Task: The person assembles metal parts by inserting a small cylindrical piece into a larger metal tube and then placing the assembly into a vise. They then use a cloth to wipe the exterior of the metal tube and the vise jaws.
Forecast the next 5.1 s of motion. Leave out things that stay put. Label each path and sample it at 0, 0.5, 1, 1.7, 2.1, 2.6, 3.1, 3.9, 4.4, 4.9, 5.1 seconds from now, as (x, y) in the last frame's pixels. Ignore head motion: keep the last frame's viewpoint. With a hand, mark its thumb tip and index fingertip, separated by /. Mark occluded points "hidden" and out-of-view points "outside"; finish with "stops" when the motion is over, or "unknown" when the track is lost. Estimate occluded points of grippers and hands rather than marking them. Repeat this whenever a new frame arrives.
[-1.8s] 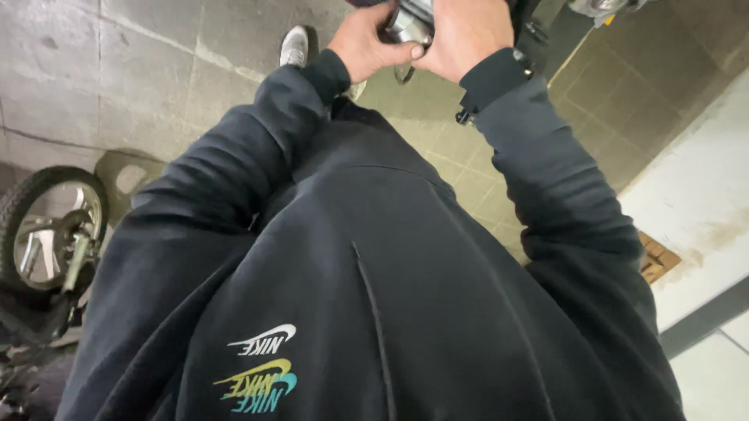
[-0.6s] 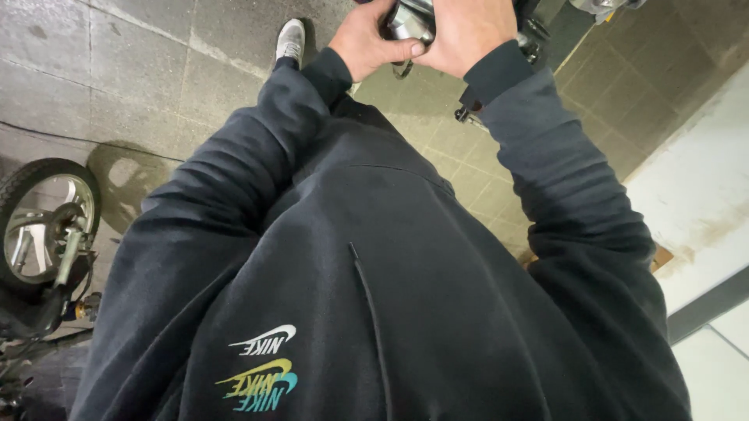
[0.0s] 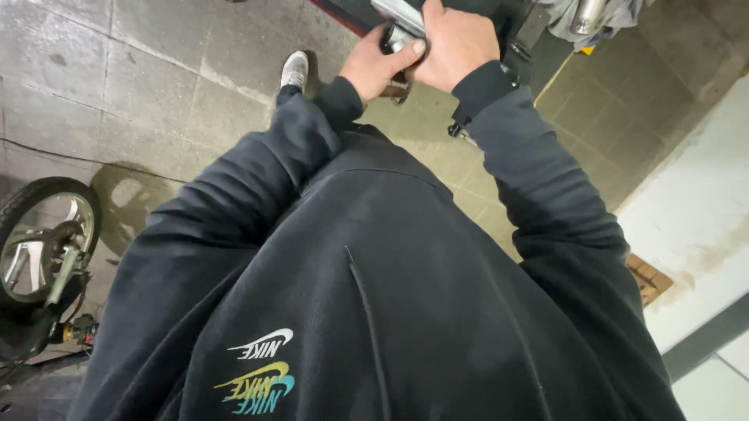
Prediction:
curved sheet-metal band: (400, 41) (403, 46) (405, 52) (395, 43) (398, 42) (401, 45) (401, 43) (383, 39) (373, 40) (388, 49) (405, 48)
short shiny steel tube with a bent end: (403, 15) (411, 23) (415, 33) (397, 17) (407, 19) (412, 27) (414, 28) (445, 32) (476, 90) (477, 99) (482, 95)
left hand: (418, 50)/(404, 28) (409, 65)/(408, 36) (410, 71)/(412, 41) (410, 47)/(396, 42) (408, 54)/(398, 36) (407, 62)/(401, 26) (408, 60)/(405, 27) (386, 66)/(389, 11) (386, 77)/(373, 20) (387, 63)/(387, 27) (396, 49)/(402, 20)
right hand: (408, 61)/(433, 16) (413, 69)/(434, 17) (407, 73)/(423, 32) (403, 55)/(429, 22) (409, 65)/(429, 10) (405, 68)/(418, 19) (402, 63)/(418, 18) (420, 62)/(445, 30) (449, 106)/(467, 93) (454, 120)/(475, 99) (462, 114)/(483, 92)

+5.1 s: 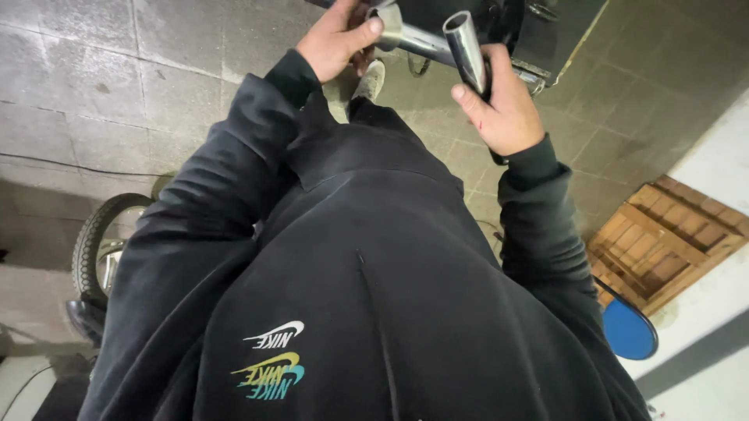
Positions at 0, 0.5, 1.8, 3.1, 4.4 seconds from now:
curved sheet-metal band: (387, 25) (400, 45) (391, 45) outside (338, 3)
short shiny steel tube with a bent end: (470, 64) (448, 40) (412, 37) (340, 19) outside
left hand: (376, 27)/outside (407, 72)/(410, 16) (415, 61)/(395, 17) outside outside
right hand: (449, 88)/(473, 60) (437, 69)/(457, 47) (416, 51)/(413, 13) outside outside

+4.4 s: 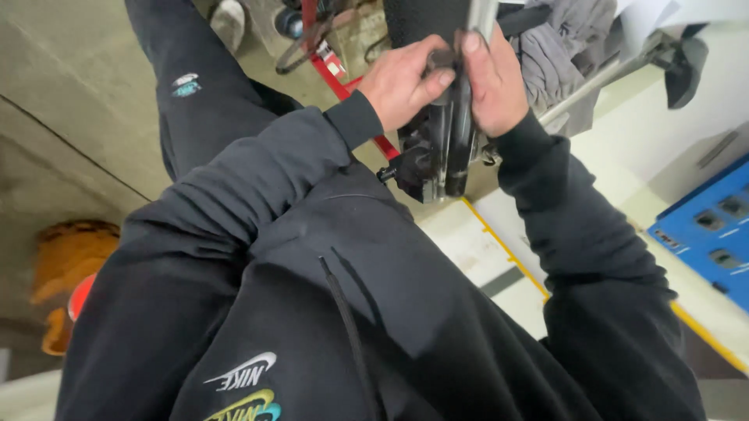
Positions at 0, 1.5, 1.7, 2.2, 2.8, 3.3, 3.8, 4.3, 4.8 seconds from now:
curved sheet-metal band: (441, 68) (418, 81) (420, 75) (428, 78) (429, 85) (430, 84) (431, 91) (427, 86) (431, 83)
short shiny steel tube with a bent end: (468, 80) (489, 51) (496, 52) (467, 88) (459, 101) (460, 102) (461, 104) (451, 105) (454, 103)
left hand: (451, 74)/(442, 57) (433, 100)/(441, 56) (437, 96)/(443, 53) (435, 95)/(425, 28) (441, 107)/(431, 40) (443, 112)/(437, 61) (444, 112)/(439, 63) (444, 120)/(439, 44) (449, 121)/(439, 41)
right hand: (481, 37)/(466, 47) (456, 80)/(462, 51) (466, 76)/(478, 49) (458, 94)/(471, 57) (449, 106)/(462, 96) (453, 109)/(461, 95) (451, 109)/(459, 93) (442, 110)/(459, 97) (445, 124)/(465, 99)

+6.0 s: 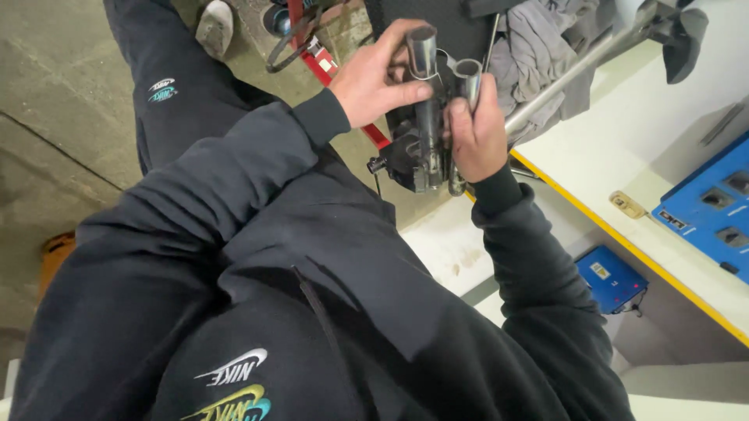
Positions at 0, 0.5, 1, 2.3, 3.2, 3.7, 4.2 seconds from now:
curved sheet-metal band: (426, 82) (421, 86) (432, 68) stops
short shiny steel tube with a bent end: (467, 96) (472, 132) (466, 97) (463, 92) (458, 93) (460, 85) (467, 82)
left hand: (426, 94)/(421, 38) (414, 95)/(404, 59) (430, 78)/(422, 47) (419, 80)/(415, 46) (423, 73)/(417, 53) unknown
right hand: (460, 98)/(464, 92) (454, 144)/(469, 115) (452, 110)/(491, 72) (447, 105)/(481, 61) (448, 102)/(480, 59) (455, 95)/(487, 55) (455, 100)/(486, 58)

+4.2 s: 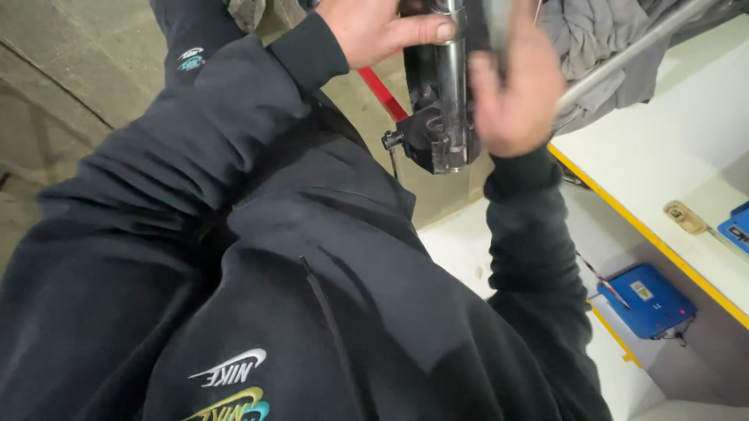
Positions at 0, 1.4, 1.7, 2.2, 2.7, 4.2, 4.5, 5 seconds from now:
curved sheet-metal band: (451, 21) outside outside (409, 109) (412, 138) (447, 153) stops
short shiny steel tube with a bent end: (497, 29) hidden (570, 38) stops
left hand: (447, 30)/outside outside outside (392, 108)/(405, 90) (422, 135)/(416, 131) (456, 164)/(486, 120) (452, 163)/(469, 119) (430, 149)/(495, 121)

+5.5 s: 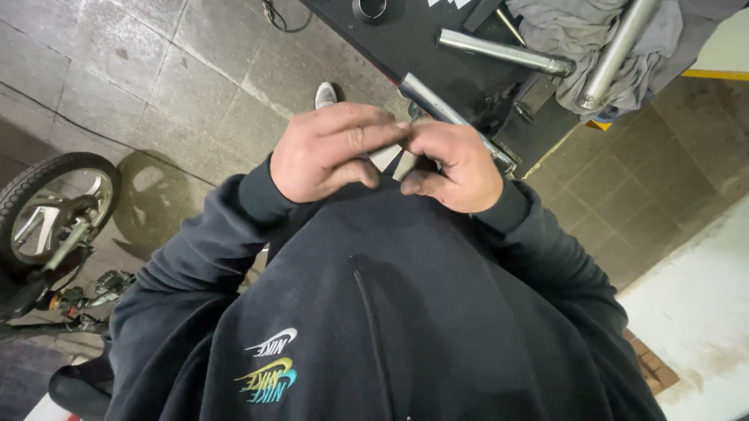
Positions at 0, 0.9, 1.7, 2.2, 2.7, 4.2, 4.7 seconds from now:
curved sheet-metal band: (394, 159) (392, 169) (395, 168) (393, 152) (396, 150) (371, 107) (397, 101)
left hand: (379, 183)/(397, 127) (377, 189)/(390, 143) (380, 187)/(391, 141) (382, 175)/(389, 136) (384, 177)/(390, 135) (365, 141)/(366, 99) (397, 130)/(394, 76)
right hand: (398, 197)/(409, 164) (398, 203)/(411, 167) (406, 205)/(415, 162) (411, 176)/(410, 140) (410, 174)/(413, 137) (431, 144)/(437, 101) (443, 163)/(455, 131)

